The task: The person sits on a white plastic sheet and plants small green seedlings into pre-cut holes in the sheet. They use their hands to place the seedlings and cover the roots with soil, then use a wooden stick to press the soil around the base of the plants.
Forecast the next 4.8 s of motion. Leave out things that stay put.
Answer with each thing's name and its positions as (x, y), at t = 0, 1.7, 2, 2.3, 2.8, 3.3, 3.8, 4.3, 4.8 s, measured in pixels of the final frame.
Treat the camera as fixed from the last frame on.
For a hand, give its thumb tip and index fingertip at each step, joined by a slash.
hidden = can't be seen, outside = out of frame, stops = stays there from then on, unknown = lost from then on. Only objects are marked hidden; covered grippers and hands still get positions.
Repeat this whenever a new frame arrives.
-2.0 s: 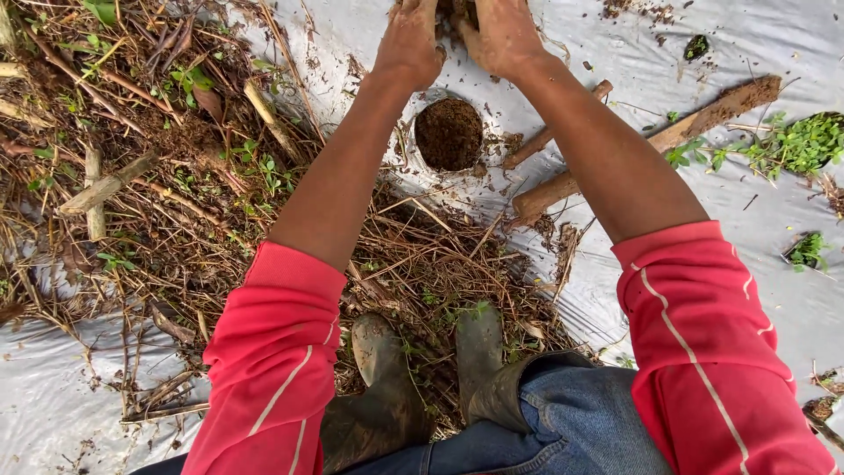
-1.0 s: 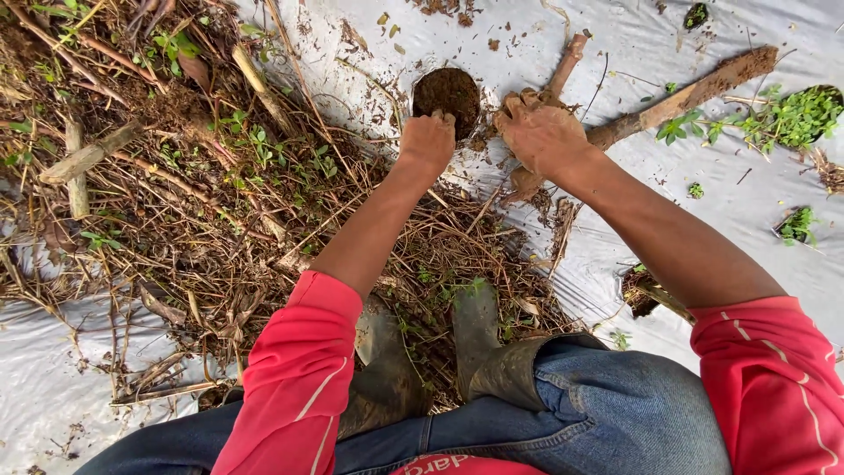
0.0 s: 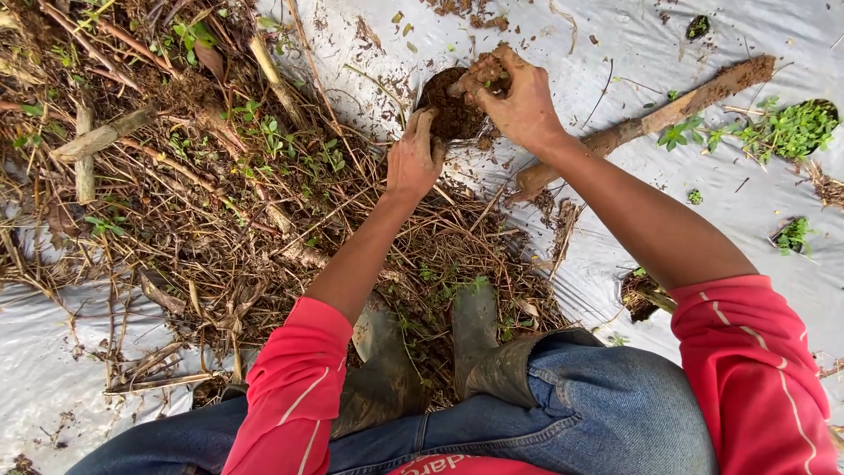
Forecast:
short brown stem cutting: (475, 78) (457, 86) stops
left hand: (428, 145)/(432, 110) (449, 113)/(444, 84) (415, 35)/outside (455, 14)/outside (418, 85)/(444, 56) (440, 143)/(436, 95) (418, 118)/(422, 80) outside (430, 4)/outside

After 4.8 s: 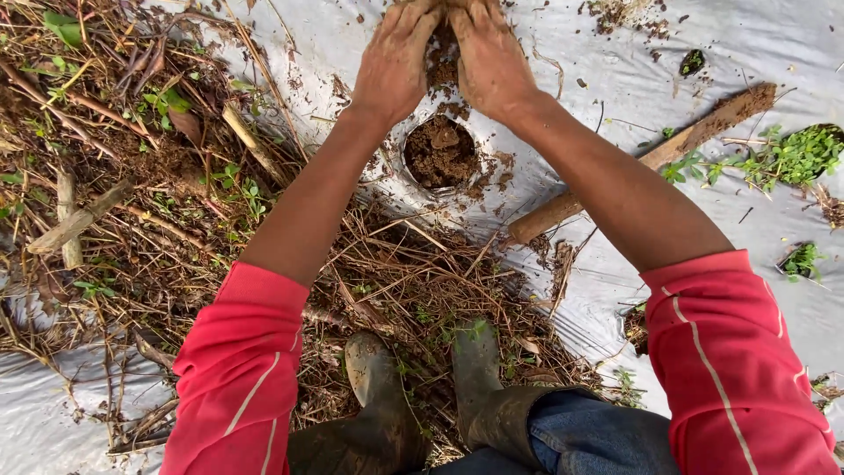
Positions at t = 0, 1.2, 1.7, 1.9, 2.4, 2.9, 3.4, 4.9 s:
left hand: (411, 47)/(434, 15) (421, 176)/(419, 142) (418, 165)/(424, 126) (428, 161)/(425, 121) (432, 152)/(422, 121) (428, 152)/(427, 123) (418, 166)/(421, 122) (408, 174)/(416, 156)
right hand: (474, 52)/outside (448, 179)/(453, 148) (456, 163)/(461, 150) (511, 128)/(504, 126) (497, 109)/(497, 101) (471, 161)/(473, 136) (463, 160)/(458, 108) (466, 159)/(454, 124)

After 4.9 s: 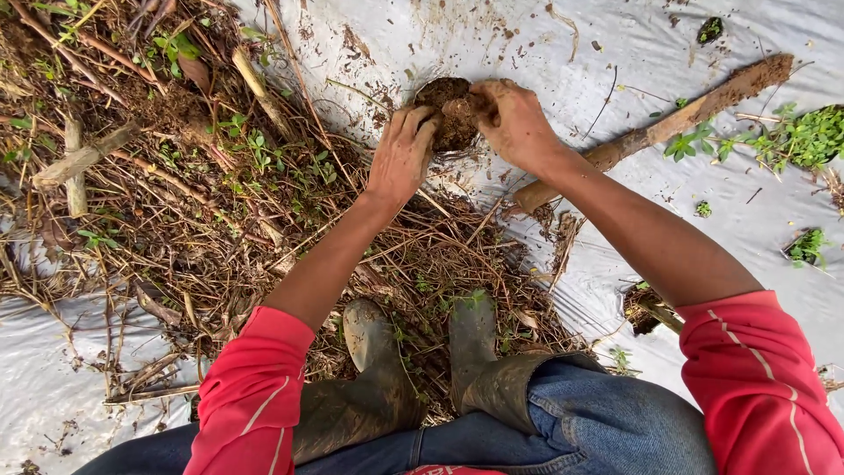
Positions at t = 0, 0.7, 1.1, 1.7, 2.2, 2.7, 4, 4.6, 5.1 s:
left hand: (424, 139)/(433, 119) (431, 136)/(444, 111) (403, 109)/(387, 66) (427, 141)/(389, 73) (429, 141)/(388, 74) (430, 140)/(391, 79) (439, 148)/(439, 123) (408, 158)/(415, 144) (280, 198)/(285, 181)
right hand: (483, 125)/(473, 90) (475, 126)/(464, 114) outside outside (524, 28)/(492, 8) (496, 35)/outside (487, 140)/(490, 125) (594, 183)/(624, 183) (614, 145)/(626, 155)

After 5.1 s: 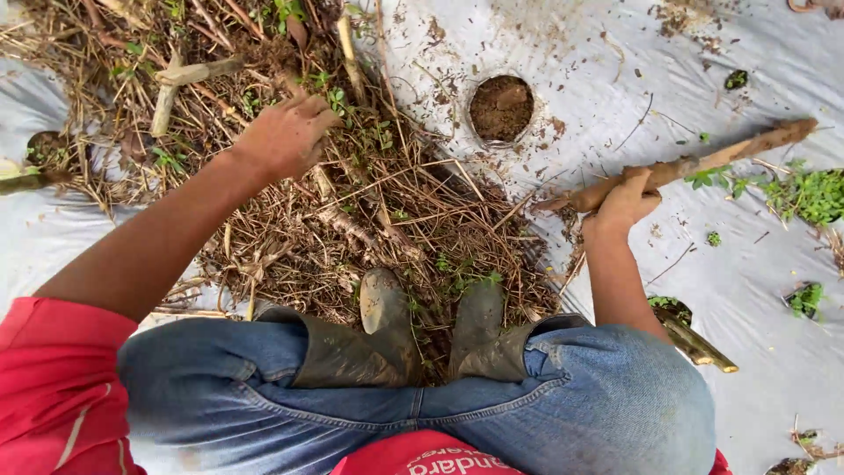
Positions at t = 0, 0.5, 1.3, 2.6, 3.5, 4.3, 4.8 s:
muddy machete with wooden handle: (679, 169) outside outside stops
grey-beige stalk piece: (198, 71) (156, 54) (191, 84) hidden hidden hidden hidden
left hand: (321, 136)/(328, 123) (217, 96)/(213, 69) (246, 81)/(226, 53) (250, 156)/(252, 137) (362, 3)/outside outside outside
right hand: (638, 164)/(645, 178) (556, 30)/outside (312, 130)/(329, 69) (313, 197)/(323, 180) (370, 9)/outside (379, 19)/outside (395, 22)/outside

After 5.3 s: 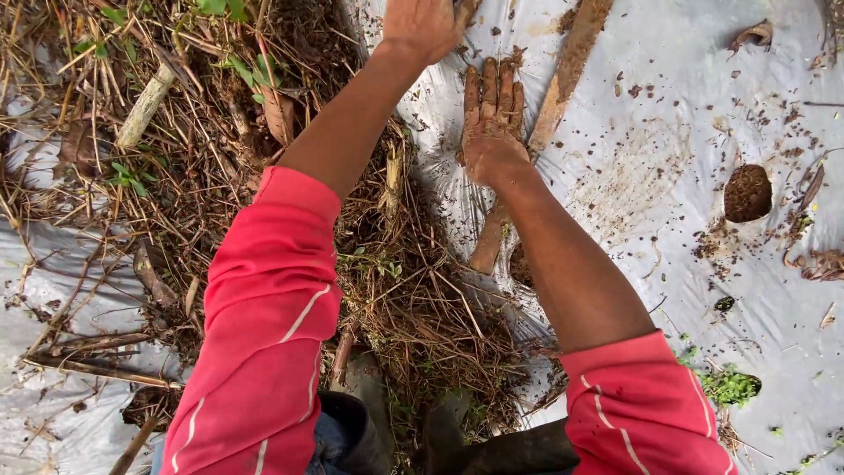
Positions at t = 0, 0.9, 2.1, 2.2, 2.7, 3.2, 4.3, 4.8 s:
left hand: (472, 9)/(443, 4) (454, 192)/(482, 144) (390, 257)/(387, 204) (382, 263)/(383, 209) (321, 241)/(334, 205) (298, 240)/(305, 196) (445, 374)/(436, 322) (416, 364)/(407, 318)
right hand: (494, 148)/(471, 74) (484, 140)/(479, 84) (395, 241)/(398, 198) (385, 261)/(392, 223) (397, 306)/(392, 273) (468, 322)/(470, 303) (499, 376)/(494, 331) (495, 341)/(488, 293)

